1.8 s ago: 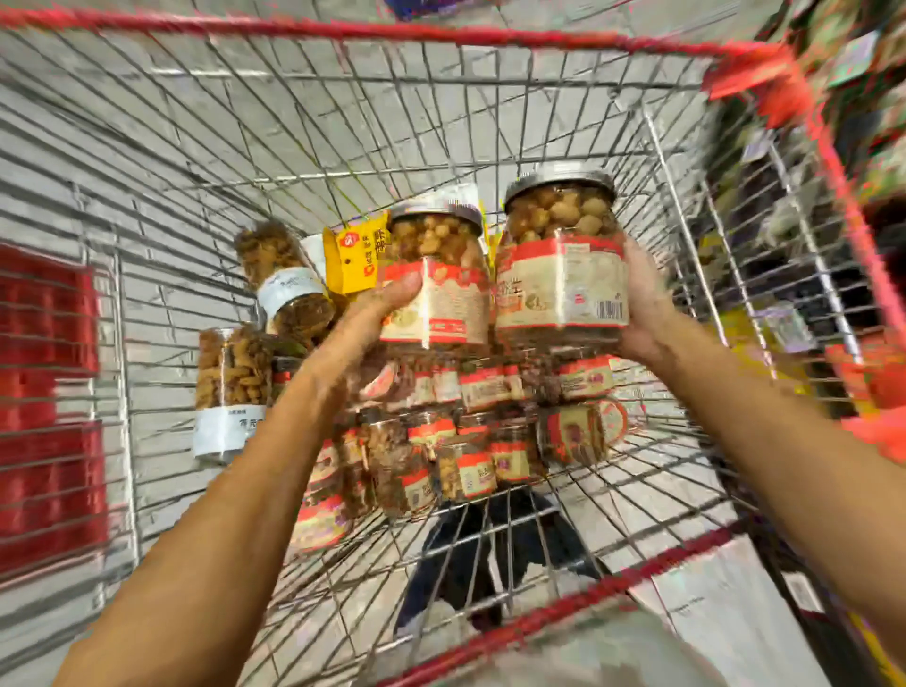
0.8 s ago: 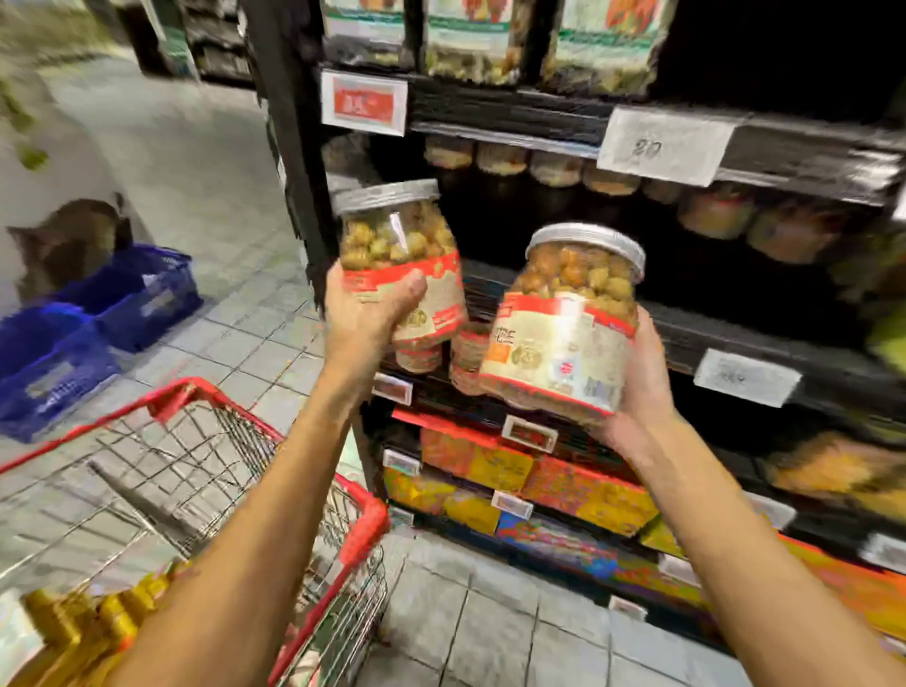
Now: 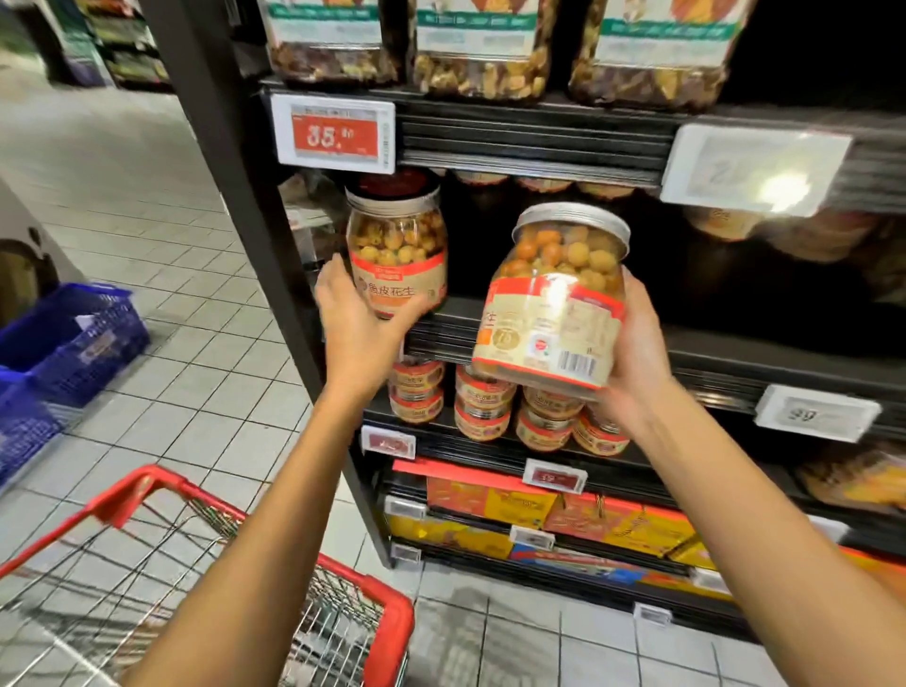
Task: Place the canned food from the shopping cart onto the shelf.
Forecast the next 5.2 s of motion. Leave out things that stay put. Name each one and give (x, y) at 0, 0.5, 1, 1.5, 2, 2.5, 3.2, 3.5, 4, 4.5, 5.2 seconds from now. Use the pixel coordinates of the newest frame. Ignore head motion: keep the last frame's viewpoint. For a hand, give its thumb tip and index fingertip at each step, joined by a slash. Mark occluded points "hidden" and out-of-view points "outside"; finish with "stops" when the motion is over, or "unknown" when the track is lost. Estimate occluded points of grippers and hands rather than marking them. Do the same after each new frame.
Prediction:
large jar of coated peanuts: (555, 300) (516, 269) (517, 260) (509, 252) (488, 277) stops
left hand: (420, 290)/(353, 259) (471, 241)/(454, 227) (430, 276)/(459, 266) (438, 278)/(459, 265) (394, 346)/(421, 334) outside outside outside outside outside outside
right hand: (602, 265)/(548, 267) (588, 199)/(540, 230) (601, 283)/(562, 289) (578, 243)/(530, 257) (586, 304)/(548, 296) outside outside outside outside outside outside

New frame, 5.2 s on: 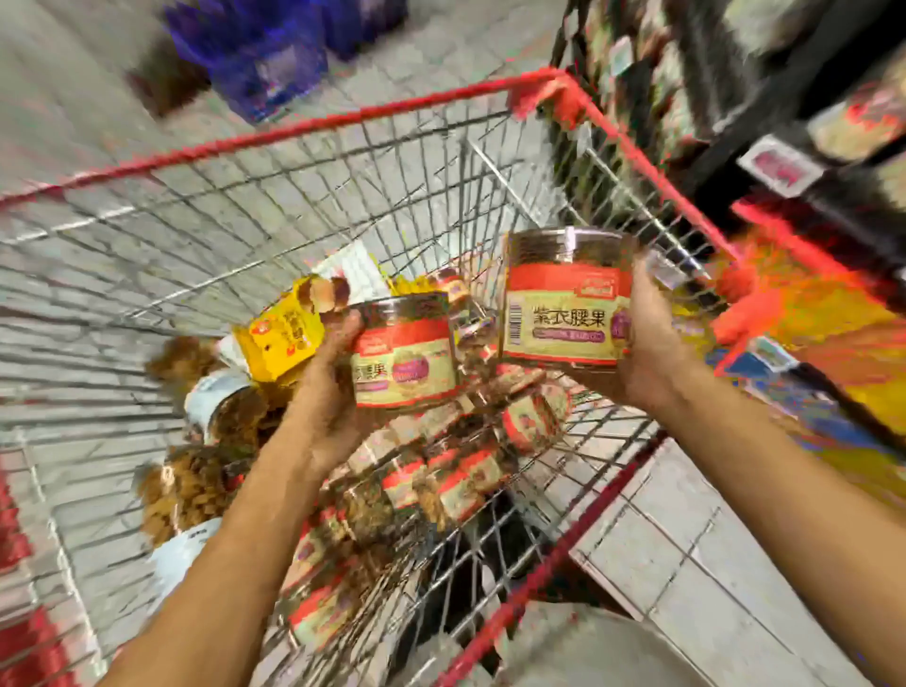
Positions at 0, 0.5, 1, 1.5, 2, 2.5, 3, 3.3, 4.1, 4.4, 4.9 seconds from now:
red and yellow cashew can: (566, 300) outside outside outside outside outside outside outside stops
red and yellow cashew can: (403, 351) outside outside outside outside stops
left hand: (378, 324)/(425, 319) outside outside outside outside outside outside outside (872, 430)/outside (495, 549)/(514, 536) unknown
right hand: (610, 239)/(535, 276) outside outside outside outside outside outside outside outside (628, 452)/(624, 504) (467, 401)/(468, 413)

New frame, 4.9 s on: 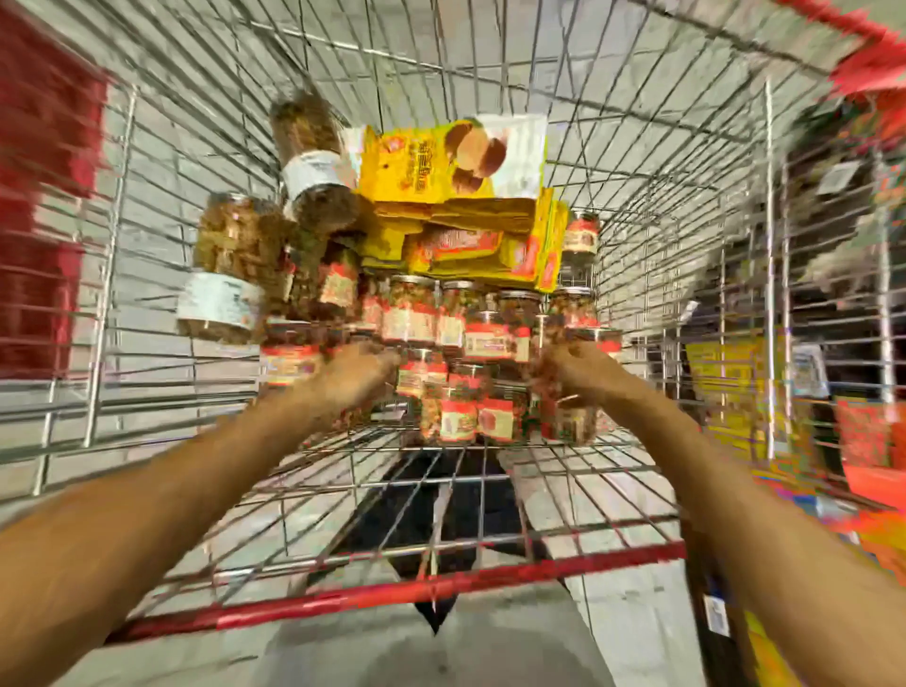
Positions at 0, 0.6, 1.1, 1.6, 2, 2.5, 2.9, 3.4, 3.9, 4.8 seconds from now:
red and yellow cashew can: (450, 415) (459, 342) (579, 285) (604, 277) outside outside outside outside outside outside
red and yellow cashew can: (488, 337) (488, 337) (493, 334) (495, 291) outside outside outside outside outside outside
right hand: (542, 354)/(534, 364) (532, 295)/(511, 324) (621, 256)/(567, 263) (663, 254)/(588, 259) outside outside outside outside outside outside

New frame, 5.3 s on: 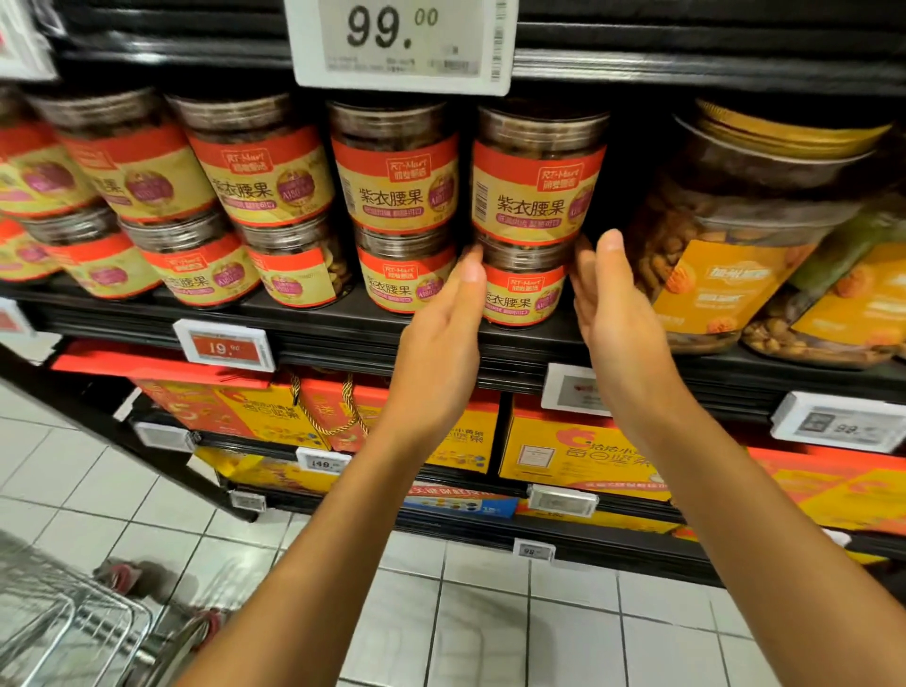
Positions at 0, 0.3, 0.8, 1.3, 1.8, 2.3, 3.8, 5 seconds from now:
red and yellow cashew can: (406, 269) (406, 269) (402, 271) (387, 274) stops
red and yellow cashew can: (535, 177) (535, 177) (535, 177) (535, 177) (511, 180) (499, 191) stops
red and yellow cashew can: (522, 280) (515, 279) (515, 279) (515, 279) (499, 289) (487, 285) stops
left hand: (476, 257)/(492, 229) (358, 287)/(356, 255) (375, 279)/(353, 231) (401, 319)/(401, 269) (480, 316)/(448, 245) (339, 399)/(350, 359) outside unknown
right hand: (598, 224)/(543, 273) (464, 283)/(450, 261) (435, 253)/(414, 255) (544, 273)/(527, 249) (540, 275)/(535, 236) (503, 354)/(496, 319) outside outside

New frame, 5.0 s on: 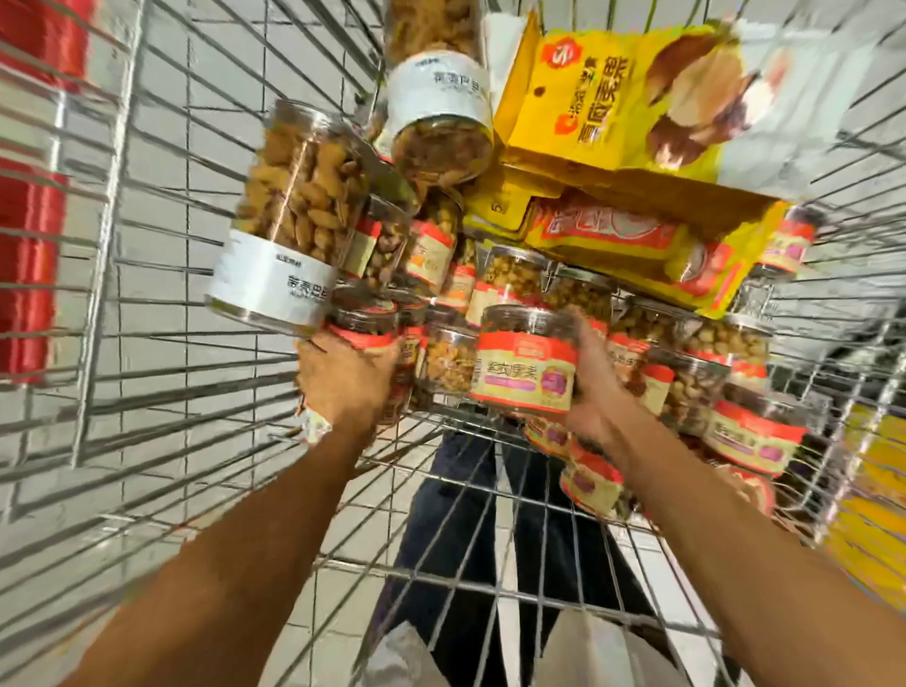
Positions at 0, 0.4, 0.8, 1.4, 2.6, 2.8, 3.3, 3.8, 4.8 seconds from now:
red and yellow cashew can: (525, 361) (750, 355) hidden outside outside outside hidden hidden hidden
red and yellow cashew can: (361, 336) (534, 367) hidden hidden outside outside stops
left hand: (403, 338)/(315, 339) (588, 389)/(542, 353) unknown
right hand: (570, 306)/(515, 337) (868, 292)/(722, 298) unknown

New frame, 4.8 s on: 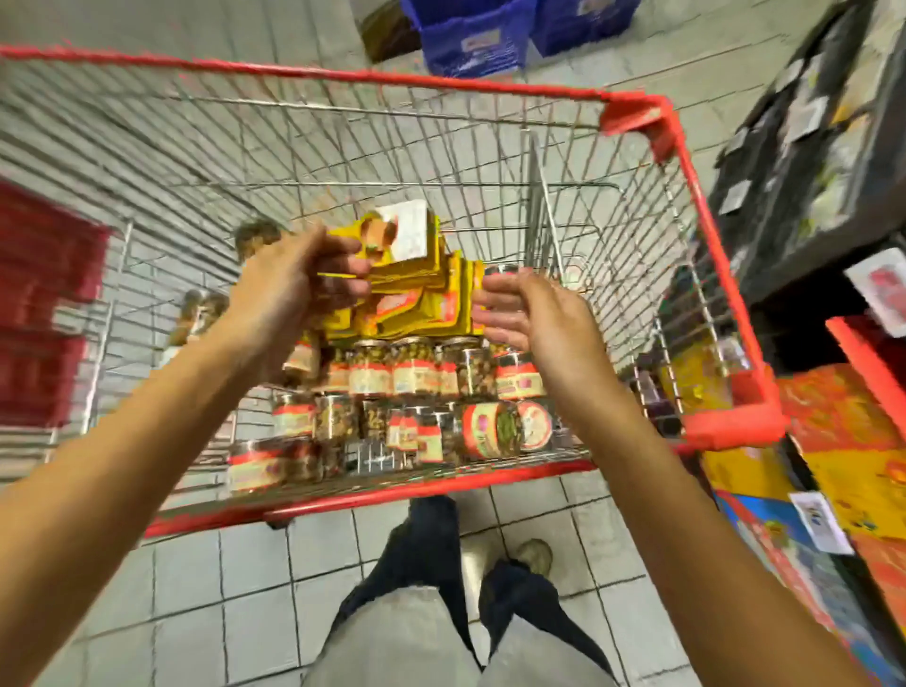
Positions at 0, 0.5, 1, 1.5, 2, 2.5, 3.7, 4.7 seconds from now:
red and yellow cashew can: (258, 467) (300, 441) (321, 427) (398, 369) (410, 329) (756, 329) outside outside
red and yellow cashew can: (294, 415) (294, 415) (294, 415) (294, 411) (322, 368) (547, 273) outside outside
right hand: (517, 270)/(480, 287) (324, 370)/(319, 388) (360, 378)/(345, 400) (415, 325)/(383, 349) (435, 280)/(395, 306) (868, 342)/(778, 288) outside outside

